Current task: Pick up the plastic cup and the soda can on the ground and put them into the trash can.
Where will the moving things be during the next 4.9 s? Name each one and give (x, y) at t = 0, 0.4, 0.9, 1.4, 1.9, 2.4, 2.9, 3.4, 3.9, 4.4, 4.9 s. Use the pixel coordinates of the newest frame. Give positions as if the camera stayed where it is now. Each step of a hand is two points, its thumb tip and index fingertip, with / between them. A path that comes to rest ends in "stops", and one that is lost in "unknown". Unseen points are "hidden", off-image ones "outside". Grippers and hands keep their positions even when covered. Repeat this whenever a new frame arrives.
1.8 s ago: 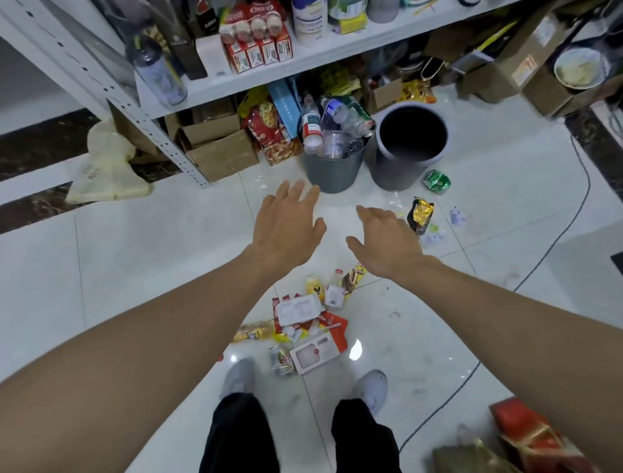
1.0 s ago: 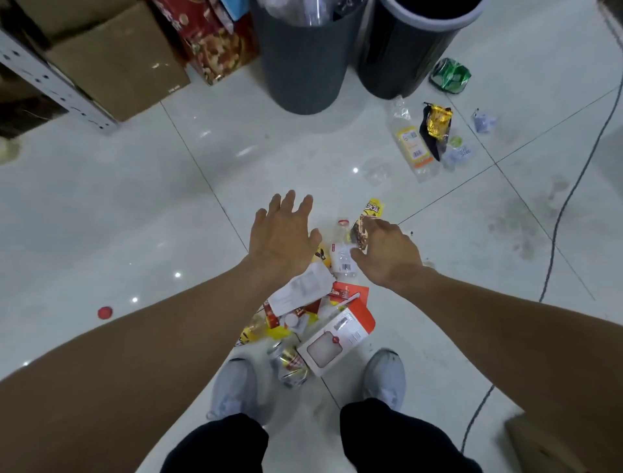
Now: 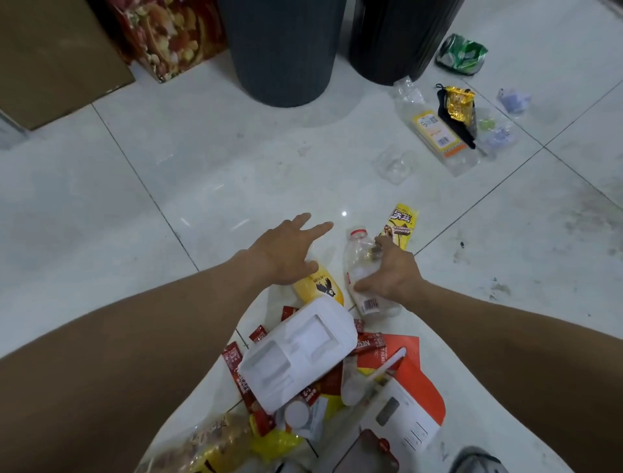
clear plastic bottle with red neck ring: (366, 273) (372, 251) (371, 248) (390, 170) hidden hidden hidden outside outside outside outside
small yellow bottle with white cap: (319, 287) (318, 285) (313, 279) (284, 182) outside outside outside outside outside outside outside
left hand: (317, 259)/(331, 215) (298, 287)/(338, 243) (292, 286)/(312, 256) (273, 208)/(259, 167) unknown
right hand: (354, 284)/(378, 239) (360, 251)/(391, 216) (355, 246)/(391, 210) (372, 173)/(415, 123) unknown

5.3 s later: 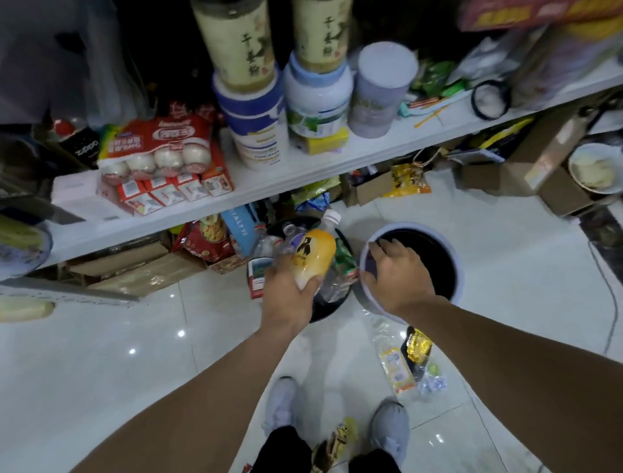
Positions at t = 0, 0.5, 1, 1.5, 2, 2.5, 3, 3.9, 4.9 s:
small yellow bottle with white cap: (314, 254) (388, 261) (398, 284) (398, 284) (398, 284) (398, 284) (398, 284) hidden hidden
crushed green soda can: (438, 306) (438, 306) (438, 306) (438, 306) (438, 306) (438, 306) (438, 306) (437, 309) (451, 319)
left hand: (320, 272)/(297, 252) (425, 282)/(400, 257) (438, 282)/(410, 260) (449, 295)/(433, 264) (561, 350)/(528, 305) (499, 392)/(476, 358) (434, 348)/(423, 325) (421, 345)/(415, 323) (410, 355)/(417, 333)
right hand: (363, 267)/(371, 242) (475, 295)/(480, 269) (478, 301)/(479, 279) (492, 315)/(496, 291) (584, 350)/(574, 312) (508, 389)/(505, 358) (452, 342)/(456, 323) (438, 327)/(439, 314) (450, 338)/(455, 322)

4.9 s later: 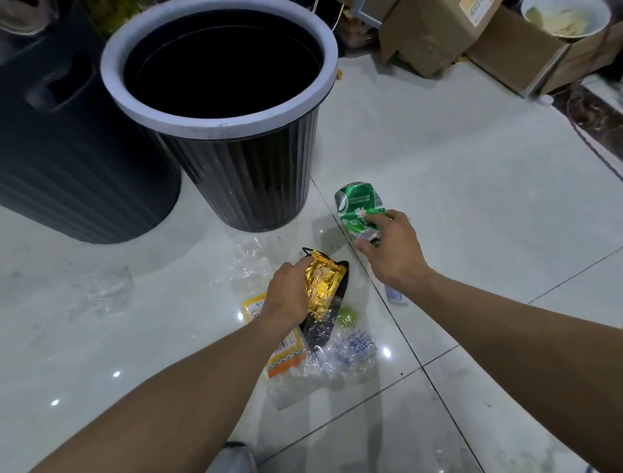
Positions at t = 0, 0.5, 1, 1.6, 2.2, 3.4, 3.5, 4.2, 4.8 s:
crushed green soda can: (361, 211) (398, 174) outside outside (245, 73) hidden hidden hidden hidden
gold foil wrapper: (323, 283) (342, 241) (338, 66) hidden hidden hidden hidden hidden hidden
black face mask: (320, 322) (320, 322) (320, 322) (320, 322) (320, 322) (320, 322) (320, 322) (320, 322) (324, 298)
small white and blue wrapper: (395, 294) (395, 294) (395, 294) (395, 294) (395, 294) (395, 294) (395, 294) (399, 268) (362, 242)
left hand: (299, 292)/(311, 252) (320, 245)/(333, 215) (303, 85)/(312, 26) (191, 60)/(181, 26) (190, 44)/(165, 1) (387, 212)/(380, 168) (382, 220)/(376, 178) (356, 258)/(354, 221) (320, 300)/(327, 253)
right hand: (356, 235)/(367, 212) (385, 201)/(402, 175) (413, 24)/outside outside (231, 30)/(260, 4) (401, 219)/(422, 182) (398, 237)/(417, 200) (414, 279)/(408, 262) (376, 250)/(378, 237)

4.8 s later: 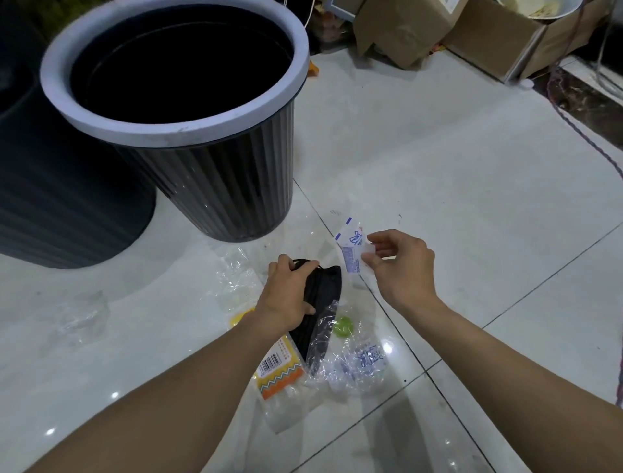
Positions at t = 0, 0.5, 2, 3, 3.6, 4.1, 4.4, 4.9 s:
black face mask: (317, 307) (320, 288) (154, 18) hidden hidden hidden hidden hidden
small white and blue wrapper: (351, 245) (355, 238) outside hidden hidden hidden hidden hidden
left hand: (313, 309)/(316, 258) (314, 276)/(323, 240) outside (167, 53)/(144, 5) (299, 138)/(285, 71) (337, 246)/(329, 198) (335, 285)/(329, 237) (328, 321)/(325, 276)
right hand: (368, 253)/(368, 238) (371, 246)/(372, 231) outside (234, 12)/outside (326, 139)/(337, 77) (353, 248)/(361, 202) (355, 280)/(361, 239) (358, 347)/(360, 293)

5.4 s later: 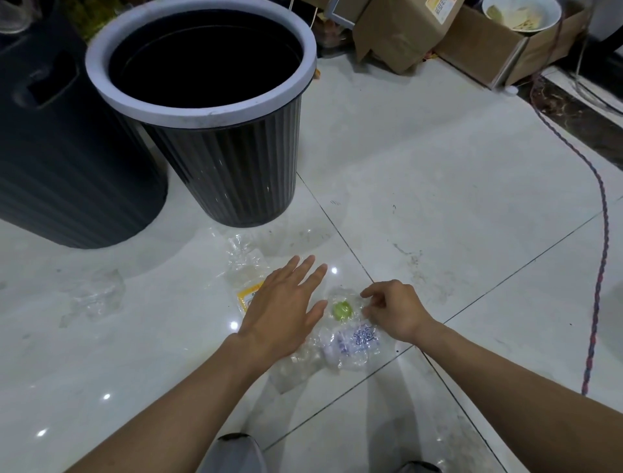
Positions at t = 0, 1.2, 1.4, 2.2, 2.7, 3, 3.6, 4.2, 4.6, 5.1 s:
crumpled clear plastic wrap: (349, 330) (374, 287) (384, 278) (406, 224) (402, 214) (413, 188) outside outside outside (203, 19)
green bottle cap: (342, 310) (342, 310) (342, 310) (342, 310) (363, 267) (356, 242) (303, 67) hidden hidden hidden
left hand: (327, 293)/(325, 254) (324, 290)/(322, 251) (327, 288)/(326, 251) (358, 276)/(359, 242) (363, 271)/(362, 256) (359, 249)/(355, 230) (314, 93)/(302, 64) (208, 71)/(185, 29) (181, 66)/(157, 34) (159, 71)/(135, 46)
right hand: (368, 307)/(363, 295) (385, 299)/(392, 268) (390, 289)/(395, 274) (405, 239)/(418, 229) (401, 235)/(416, 225) (408, 212)/(423, 202) (395, 60)/(417, 55) outside outside/(279, 4) (228, 19)/outside

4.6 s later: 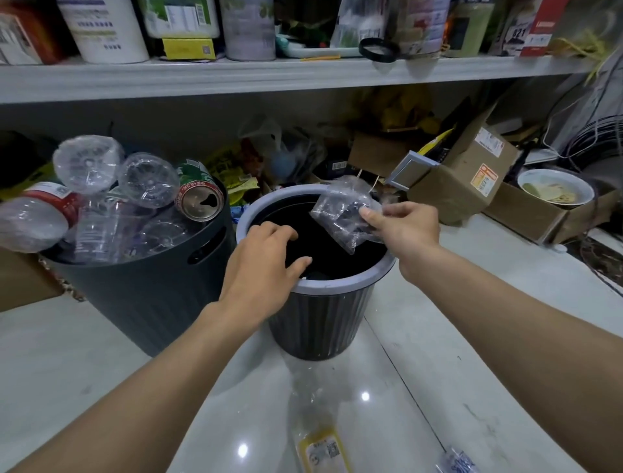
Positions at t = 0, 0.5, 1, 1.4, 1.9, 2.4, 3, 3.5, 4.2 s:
crumpled clear plastic wrap: (346, 213) (351, 251) hidden hidden hidden hidden hidden hidden hidden
white and blue plastic label: (456, 462) (456, 462) (456, 462) (456, 462) (456, 462) outside (411, 427) (381, 418) (398, 414)
clear bag with yellow and orange label: (324, 453) (324, 453) (324, 453) (324, 453) (324, 453) (324, 453) (324, 453) outside outside
left hand: (309, 252)/(295, 228) (294, 255)/(279, 234) (362, 271)/(348, 235) (429, 315)/(403, 279) (433, 405)/(415, 353) (412, 433)/(396, 384) (379, 425)/(362, 377) (340, 472)/(317, 411) (341, 472)/(336, 424)
right hand: (358, 206)/(379, 212) (345, 223)/(358, 207) (390, 254)/(393, 225) (440, 303)/(447, 265) (451, 411)/(458, 367) (459, 470)/(445, 431) (422, 411)/(422, 403) (397, 397)/(400, 390) (417, 395)/(417, 389)

